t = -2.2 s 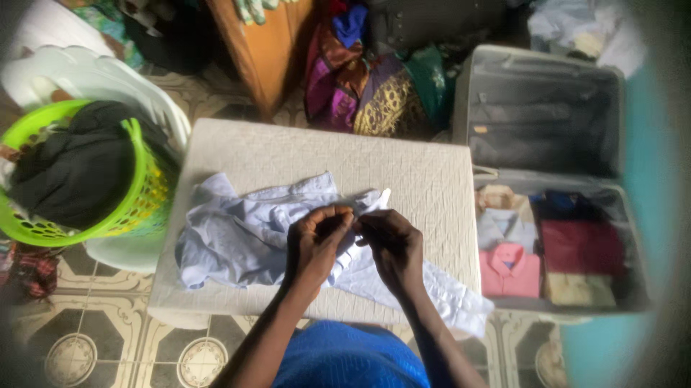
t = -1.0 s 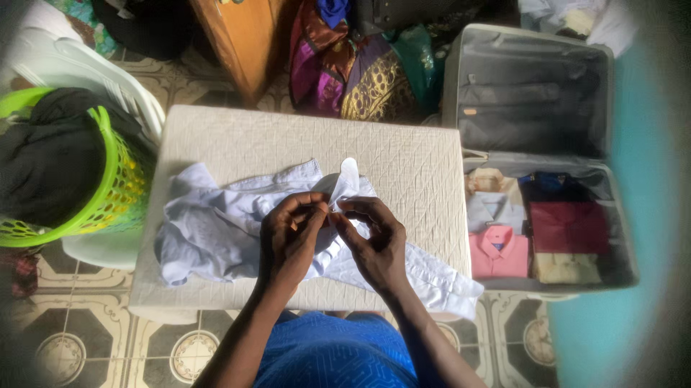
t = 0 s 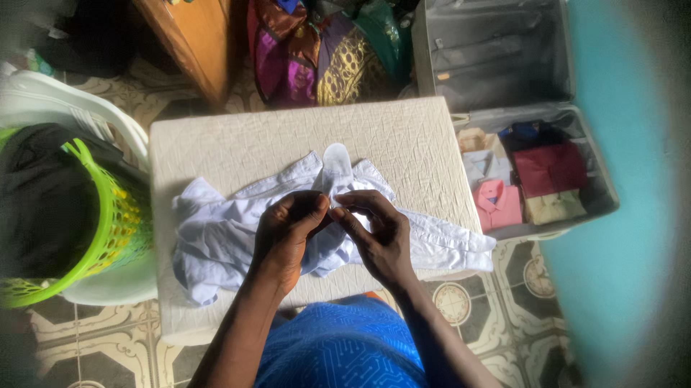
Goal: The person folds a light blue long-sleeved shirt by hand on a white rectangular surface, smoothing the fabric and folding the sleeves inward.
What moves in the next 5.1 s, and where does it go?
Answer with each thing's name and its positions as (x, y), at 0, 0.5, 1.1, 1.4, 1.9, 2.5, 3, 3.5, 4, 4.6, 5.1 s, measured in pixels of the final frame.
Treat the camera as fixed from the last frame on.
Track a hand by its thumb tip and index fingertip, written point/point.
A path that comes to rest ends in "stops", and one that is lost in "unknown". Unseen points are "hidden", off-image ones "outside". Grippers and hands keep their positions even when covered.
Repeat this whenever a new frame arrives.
light blue long-sleeved shirt: (254, 218) (250, 219) (244, 230) (246, 231) (245, 229) (245, 230) (251, 234) (318, 241) (320, 240) (250, 233) (246, 230)
left hand: (325, 205)/(328, 200) (324, 200)/(317, 184) (319, 202)/(313, 188) (323, 202)/(312, 190) (320, 198)/(300, 180) (317, 201)/(289, 190) (334, 211)/(310, 191) (308, 201)/(297, 187) (310, 205)/(306, 202) (335, 206)/(327, 204) (326, 205)/(315, 207)
right hand: (338, 216)/(339, 202) (335, 218)/(338, 201) (331, 220)/(329, 202) (333, 214)/(332, 204) (332, 210)/(338, 199) (331, 213)/(333, 202) (352, 199)/(343, 194) (359, 198)/(351, 177) (333, 212)/(342, 194) (340, 210)/(344, 207) (344, 208)/(342, 197)

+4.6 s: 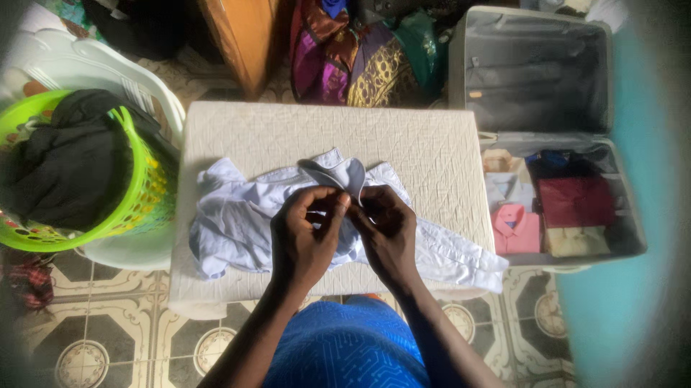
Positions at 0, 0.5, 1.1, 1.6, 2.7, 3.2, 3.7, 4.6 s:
light blue long-sleeved shirt: (263, 213) (260, 211) (263, 211) (259, 212) (262, 211) (337, 231) (336, 226) (319, 216)
left hand: (348, 200)/(340, 197) (339, 198)/(328, 198) (327, 200)/(320, 194) (331, 197)/(333, 192) (340, 189)/(338, 197) (340, 194)/(337, 191) (330, 191)/(326, 190) (288, 169)/(282, 166)
right hand: (352, 205)/(356, 203) (356, 204)/(356, 193) (344, 207)/(340, 192) (346, 202)/(342, 185) (346, 206)/(348, 196) (356, 205)/(353, 196) (376, 193)/(373, 186) (356, 245)/(370, 224)

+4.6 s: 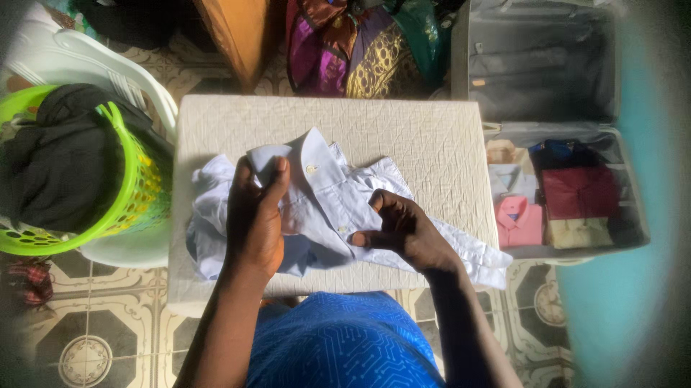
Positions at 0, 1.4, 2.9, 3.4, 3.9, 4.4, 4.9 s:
light blue long-sleeved shirt: (318, 213) (330, 211) (331, 213) (333, 221) (334, 207) (334, 208) (320, 204)
left hand: (286, 166)/(280, 162) (366, 239)/(355, 213) (324, 189)/(334, 189) (339, 189)/(334, 212) (360, 213)/(348, 203) (371, 224)/(341, 199) (353, 253)/(346, 238)
right hand: (357, 242)/(371, 221) (407, 175)/(399, 177) (395, 200)/(385, 196) (383, 199)/(384, 202) (382, 195)/(382, 188) (378, 197)/(384, 187) (472, 166)/(483, 147)

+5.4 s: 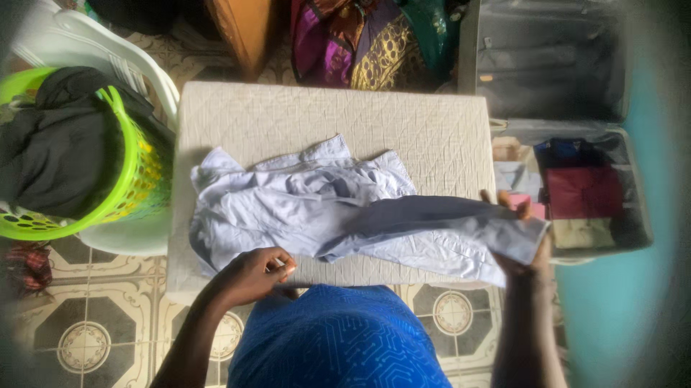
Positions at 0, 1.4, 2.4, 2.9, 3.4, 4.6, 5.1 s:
left hand: (292, 272)/(291, 267) (294, 228)/(296, 228) (289, 216)/(277, 225) (277, 209)/(270, 214) (290, 218)/(275, 228) (307, 239)/(311, 229) (252, 203)/(242, 186)
right hand: (532, 216)/(514, 209) (377, 240)/(377, 229) (345, 247)/(340, 214) (343, 250)/(345, 214) (344, 250)/(344, 216) (415, 235)/(412, 231) (421, 224)/(428, 209)

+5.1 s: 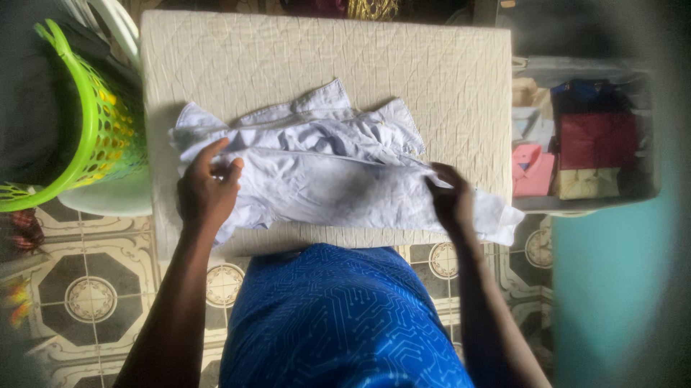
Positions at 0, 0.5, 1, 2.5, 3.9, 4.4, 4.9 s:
light blue long-sleeved shirt: (324, 172) (319, 173) (320, 182) (287, 175) (256, 153) (258, 161) (265, 167)
left hand: (239, 164)/(226, 144) (280, 228)/(283, 223) (252, 192)/(216, 181) (56, 164)/(59, 190) (313, 167)/(309, 187) (298, 176)/(289, 136) (337, 192)/(320, 155)
right hand: (425, 181)/(432, 164) (385, 191)/(389, 163) (395, 249)/(392, 248) (484, 160)/(491, 151) (378, 175)/(401, 144) (374, 198)/(377, 201) (381, 191)/(388, 165)

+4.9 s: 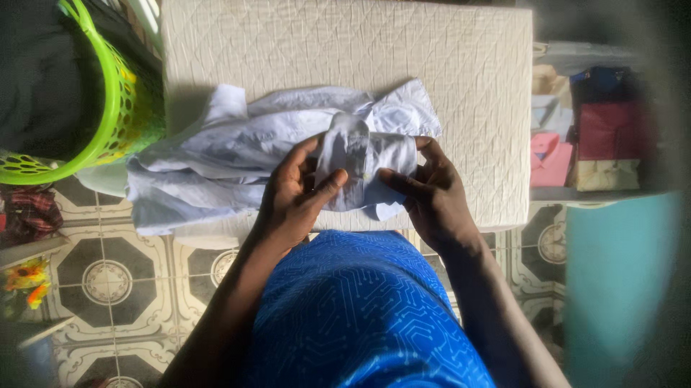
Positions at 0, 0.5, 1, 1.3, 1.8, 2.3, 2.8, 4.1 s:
light blue long-sleeved shirt: (275, 149) (278, 150) (275, 149) (276, 150) (275, 149) (278, 160) (282, 171) (300, 176)
left hand: (347, 176)/(330, 138) (353, 173)/(345, 170) (324, 163)/(334, 162) (344, 170)/(347, 170) (345, 179)/(344, 159) (364, 188)/(363, 175) (346, 175)/(351, 175) (392, 181)/(382, 163)
right hand: (391, 176)/(399, 150) (375, 178)/(393, 153) (375, 171)/(411, 147) (369, 174)/(375, 160) (362, 187)/(368, 181) (375, 184)/(374, 180) (385, 175)/(386, 175) (406, 172)/(403, 167)

